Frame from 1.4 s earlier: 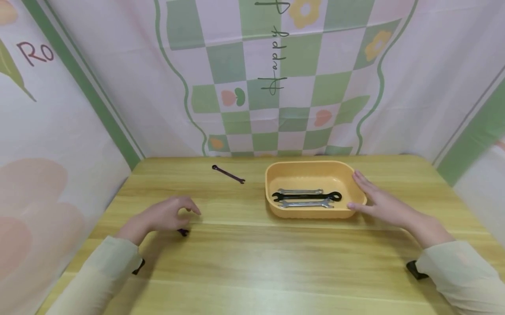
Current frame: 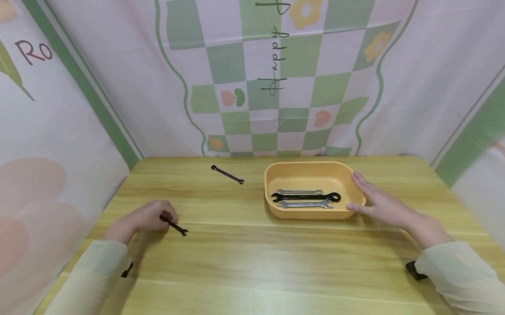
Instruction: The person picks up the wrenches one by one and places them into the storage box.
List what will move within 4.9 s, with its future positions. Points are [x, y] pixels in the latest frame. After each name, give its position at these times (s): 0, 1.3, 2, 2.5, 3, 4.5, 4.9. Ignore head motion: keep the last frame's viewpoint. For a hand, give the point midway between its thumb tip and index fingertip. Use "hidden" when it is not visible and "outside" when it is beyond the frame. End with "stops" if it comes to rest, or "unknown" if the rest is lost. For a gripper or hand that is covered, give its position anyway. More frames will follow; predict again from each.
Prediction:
dark purple combination wrench: [172, 224] [180, 216] [180, 214] [185, 210] [193, 206] [224, 192] [236, 191]
left hand: [181, 224] [183, 220] [184, 218] [189, 214] [198, 208] [230, 193] [242, 192]

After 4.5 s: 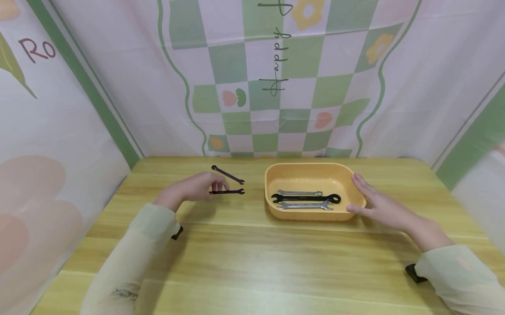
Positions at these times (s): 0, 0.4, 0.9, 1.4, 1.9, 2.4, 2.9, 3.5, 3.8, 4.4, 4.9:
dark purple combination wrench: [224, 192] [236, 191] [247, 190] [260, 188] [273, 184] [285, 181] [295, 181] [307, 181] [309, 184] stops
left hand: [230, 193] [242, 192] [253, 191] [266, 189] [278, 187] [290, 183] [300, 184] [312, 185] [316, 187] stops

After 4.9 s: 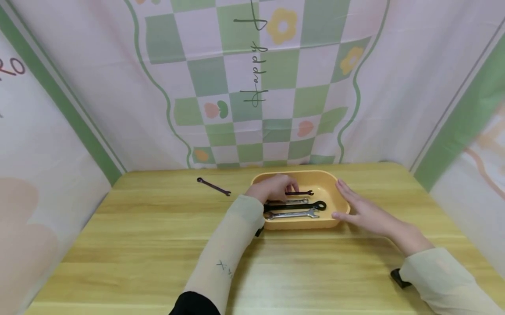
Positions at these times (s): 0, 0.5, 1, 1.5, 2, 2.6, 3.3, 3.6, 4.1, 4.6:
left hand: [303, 196] [302, 198] [301, 196] [300, 195] [300, 193] [296, 186] [286, 178] [274, 173] [249, 172] [234, 182]

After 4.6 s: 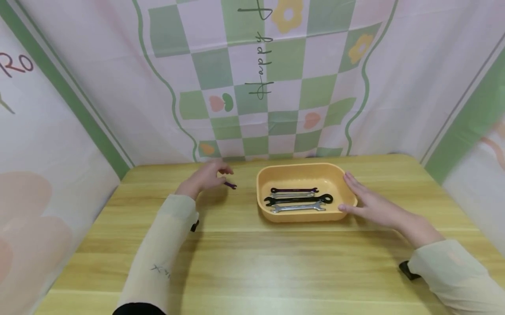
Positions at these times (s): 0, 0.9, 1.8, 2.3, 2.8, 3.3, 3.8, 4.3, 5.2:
left hand: [240, 176] [237, 185] stops

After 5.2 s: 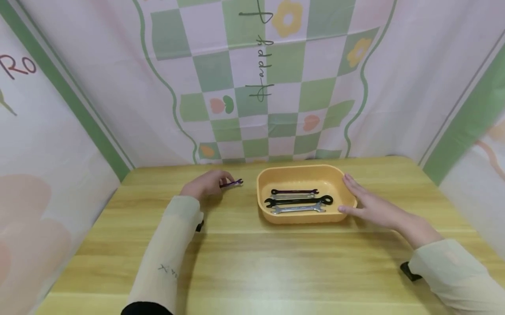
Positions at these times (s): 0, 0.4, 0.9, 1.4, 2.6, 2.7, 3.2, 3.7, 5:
small shiny purple wrench: [227, 185] [229, 183] [233, 182] [238, 182] [252, 177] [255, 177] [271, 177] [283, 179] [304, 183]
left hand: [237, 189] [243, 186] [245, 185] [248, 184] [261, 180] [264, 179] [281, 180] [290, 181] [312, 184]

